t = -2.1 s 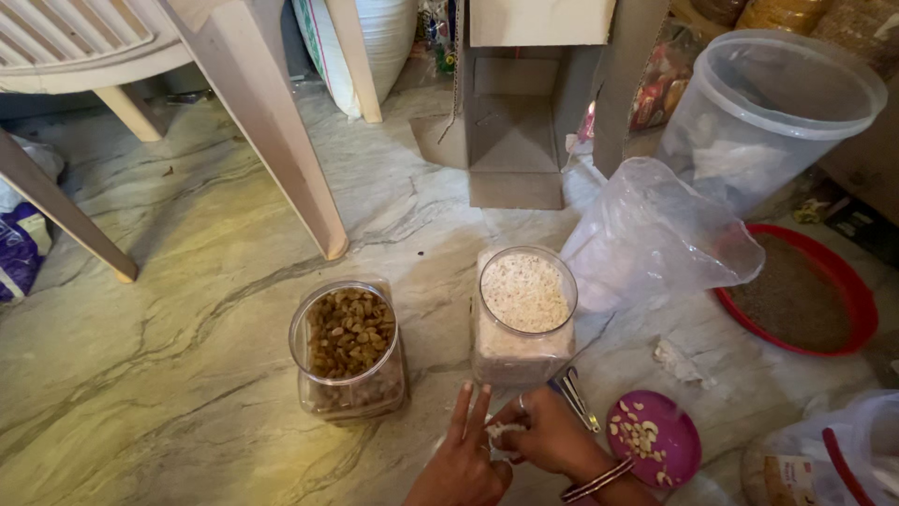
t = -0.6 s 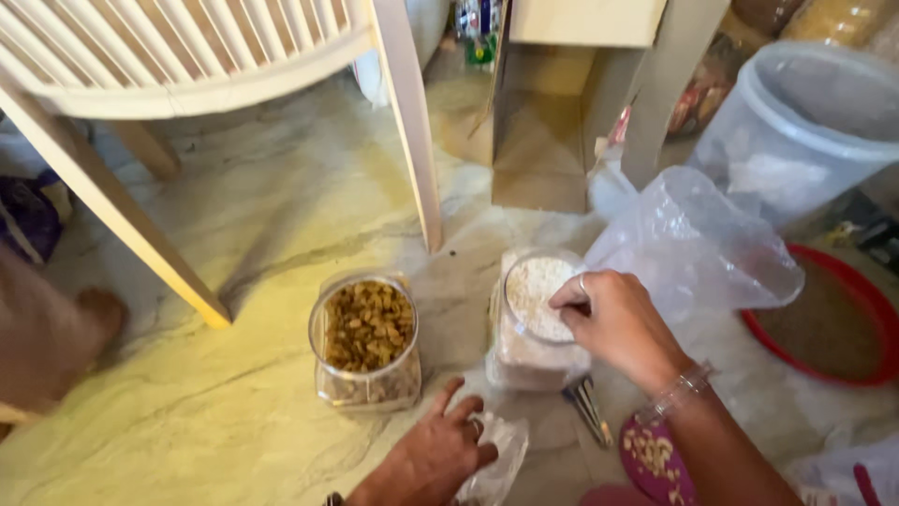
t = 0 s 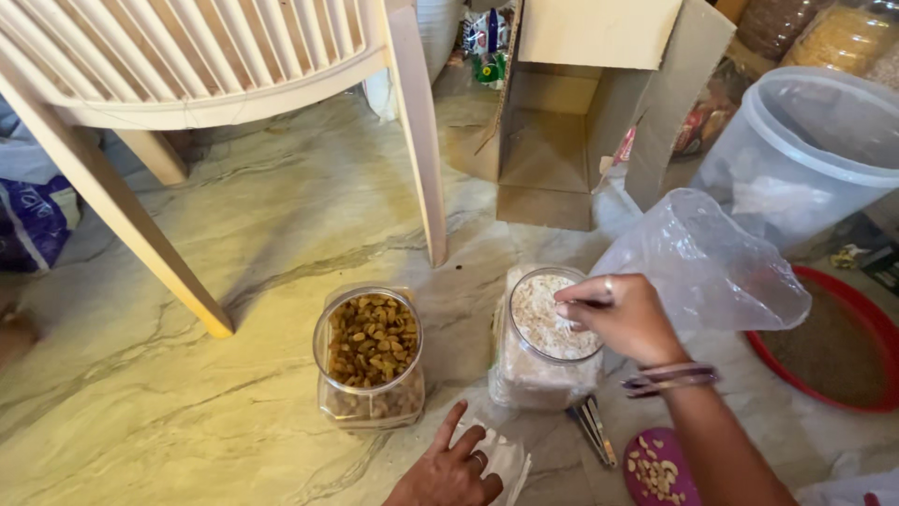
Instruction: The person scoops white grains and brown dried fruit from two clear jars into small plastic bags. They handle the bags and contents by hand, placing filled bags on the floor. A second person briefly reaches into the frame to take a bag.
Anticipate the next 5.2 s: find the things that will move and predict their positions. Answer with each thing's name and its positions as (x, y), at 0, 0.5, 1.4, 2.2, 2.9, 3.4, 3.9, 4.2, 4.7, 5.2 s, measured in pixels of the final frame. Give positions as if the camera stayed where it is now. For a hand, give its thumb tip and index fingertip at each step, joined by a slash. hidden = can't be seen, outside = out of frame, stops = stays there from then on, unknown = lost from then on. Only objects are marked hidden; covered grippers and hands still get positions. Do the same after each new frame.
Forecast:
small clear plastic bag: (497, 475) (494, 468) (490, 487) (505, 484) (518, 476) (539, 446) (561, 453) (541, 458) (524, 443) (520, 456)
left hand: (484, 488)/(473, 483) (488, 500)/(479, 497) (472, 505)/outside (484, 498)/(482, 493) (511, 458)/(539, 456) (552, 496)/(519, 405) (520, 470)/(512, 455) (515, 463)/(518, 460) (496, 446)/(506, 436) (490, 446)/(501, 438)
right hand: (564, 309)/(558, 298) (499, 464)/(492, 456) (498, 488)/(478, 476) outside/(516, 412) (519, 496)/(509, 479) (534, 477)/(523, 462) (598, 436)/(592, 425) (547, 473)/(545, 446) outside/(526, 449) (543, 482)/(540, 466)

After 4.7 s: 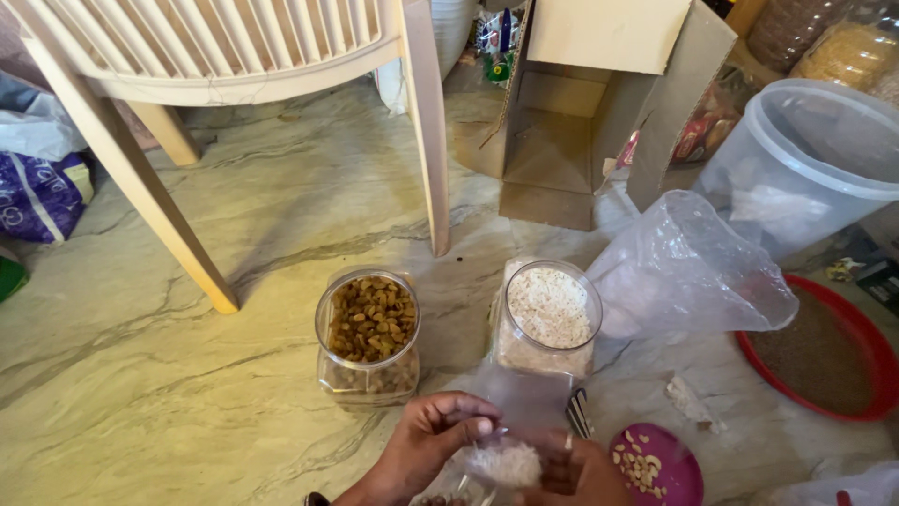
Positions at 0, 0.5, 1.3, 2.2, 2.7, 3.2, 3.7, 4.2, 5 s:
small clear plastic bag: (514, 427) (509, 440) (475, 449) (485, 475) (494, 476) (493, 475) (497, 473) (494, 472) (485, 474)
left hand: (486, 427)/(497, 419) (481, 427)/(492, 420) (451, 428)/(463, 392) (478, 457)/(494, 439) (472, 473)/(489, 451) (465, 497)/(480, 468) (465, 488)/(470, 465) (463, 482)/(464, 463) (466, 477)/(464, 460)
right hand: (526, 496)/(515, 435) (530, 468)/(529, 453) (503, 478)/(505, 475) (509, 459)/(503, 447) (503, 469)/(511, 470) (499, 454)/(502, 454) (553, 327)/(546, 307) (558, 306)/(557, 293) (483, 448)/(478, 433)

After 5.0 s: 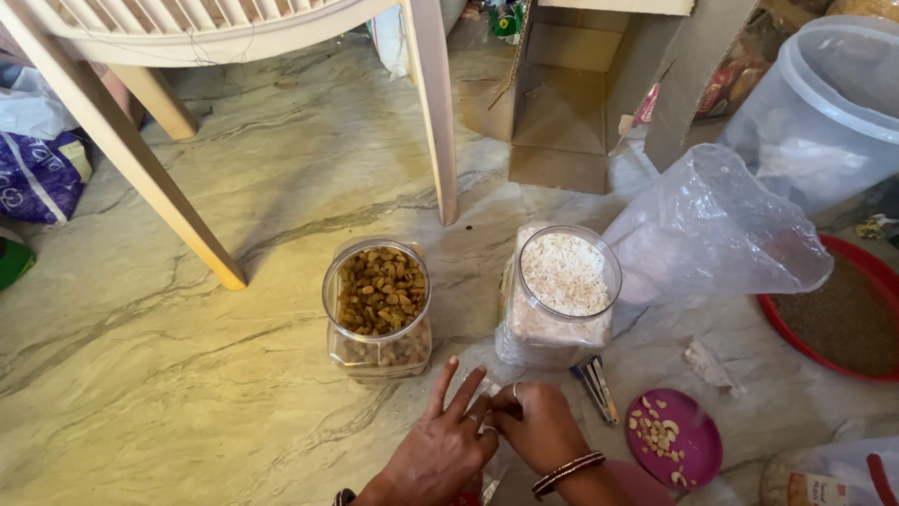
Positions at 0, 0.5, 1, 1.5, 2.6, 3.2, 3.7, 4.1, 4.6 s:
small clear plastic bag: (496, 447) (506, 437) (510, 450) (506, 441) (509, 439) (506, 446) (505, 461) (499, 464) (501, 469)
handful of brown raisins: hidden hidden hidden hidden (385, 285) (406, 293) (514, 421) hidden hidden
left hand: (477, 451)/(475, 434) (476, 454)/(477, 442) (481, 466)/(486, 451) (498, 463)/(494, 458) (503, 476)/(504, 470) (503, 481)/(492, 480) (495, 478)/(490, 469) (488, 479)/(475, 470) (487, 485)/(472, 472)
right hand: (494, 420)/(488, 406) (543, 362)/(552, 367) (568, 343)/(565, 325) (384, 294)/(373, 292) (391, 290)/(384, 268) (417, 280)/(390, 278) (516, 432)/(495, 416) (522, 454)/(502, 444) (520, 455)/(499, 436)

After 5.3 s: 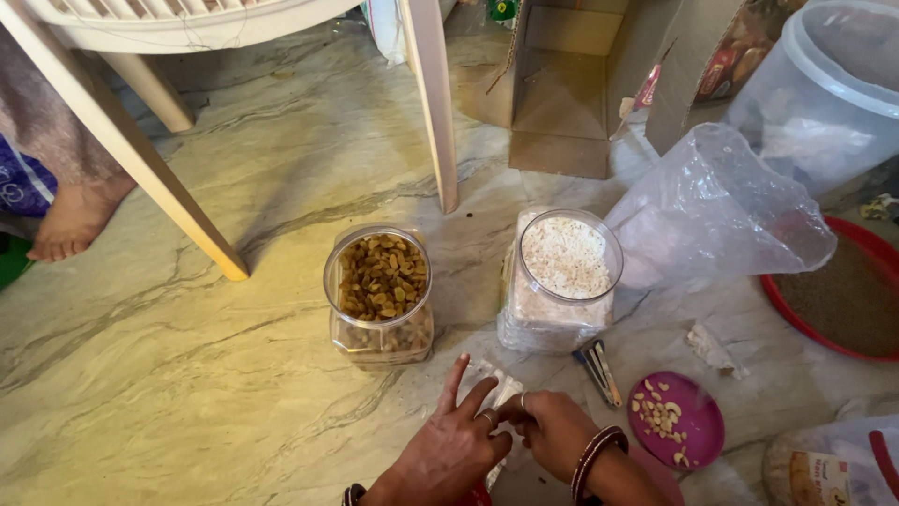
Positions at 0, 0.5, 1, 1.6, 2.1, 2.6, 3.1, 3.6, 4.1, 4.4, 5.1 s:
small clear plastic bag: (508, 443) (511, 447) (512, 436) (559, 440) (542, 444) (540, 459) (529, 463) (550, 465) (542, 459) (545, 456) (530, 451)
left hand: (490, 450)/(490, 445) (490, 456)/(487, 446) (491, 432)/(506, 419) (567, 442)/(563, 410) (551, 448)/(555, 376) (541, 447)/(544, 418) (526, 450)/(535, 439) (533, 473)/(533, 468) (533, 449)/(531, 440) (535, 449)/(531, 438) (518, 449)/(527, 435)
right hand: (525, 426)/(499, 421) (489, 351)/(478, 347) (537, 376)/(541, 313) (557, 472)/(547, 430) (559, 492)/(552, 469) (542, 487)/(532, 467) (538, 474)/(531, 428) (584, 438)/(582, 416) (672, 407)/(673, 394) (651, 393)/(652, 384) (531, 420)/(531, 410)

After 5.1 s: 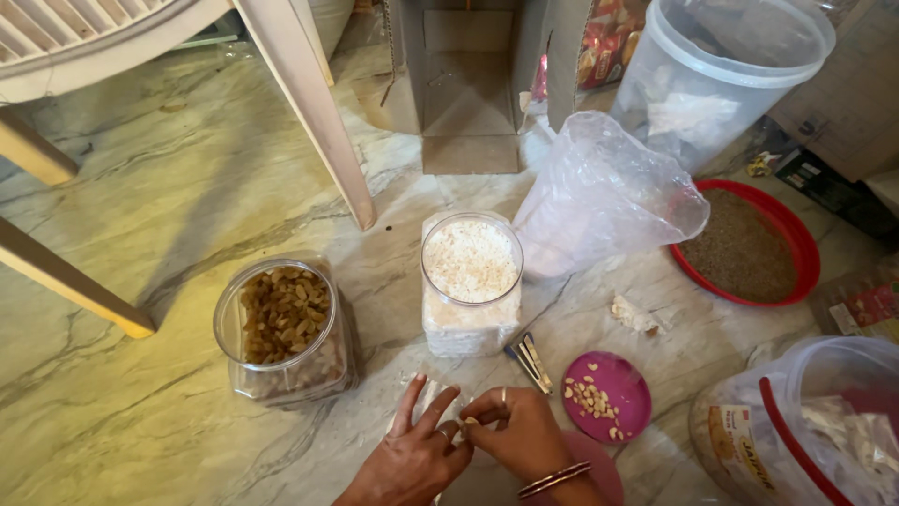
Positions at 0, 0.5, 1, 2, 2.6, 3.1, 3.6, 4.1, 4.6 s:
small clear plastic bag: (466, 457) (467, 446) (494, 453) (474, 424) (484, 436) (551, 391) (637, 307) stops
left hand: (451, 458)/(460, 442) (447, 453)/(448, 442) (470, 486)/(484, 464) (451, 415)/(461, 410) (445, 426)/(461, 408) (401, 415)/(398, 391) (394, 435)/(384, 412) (409, 439)/(392, 419) (394, 430)/(390, 428)
right hand: (463, 426)/(463, 415) (490, 421)/(480, 399) (467, 492)/(451, 458) (500, 428)/(488, 436) (498, 442)/(495, 433) (575, 383)/(567, 376) (621, 365)/(618, 360) (457, 437)/(469, 395) (469, 414)/(471, 411)

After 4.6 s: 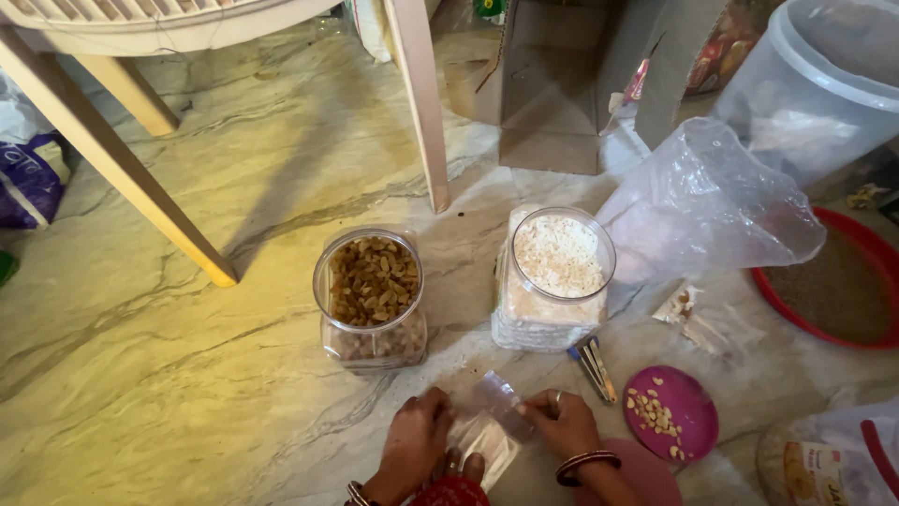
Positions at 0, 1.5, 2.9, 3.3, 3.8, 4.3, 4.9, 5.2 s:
small clear plastic bag: (494, 408) (473, 429) (470, 413) (482, 423) (486, 427) (506, 437) (487, 430) (491, 410)
left hand: (452, 414)/(447, 411) (479, 493)/(465, 500) (433, 415)/(434, 410) (437, 410)/(442, 421) (441, 426)/(425, 407) (489, 487)/(501, 445) (488, 473)/(496, 445) (489, 477)/(492, 440)
right hand: (521, 410)/(522, 407) (474, 438)/(475, 406) (519, 428)/(514, 428) (527, 416)/(526, 432) (508, 436)/(520, 443) (504, 477)/(520, 463) (517, 431)/(513, 414) (506, 450)/(499, 434)

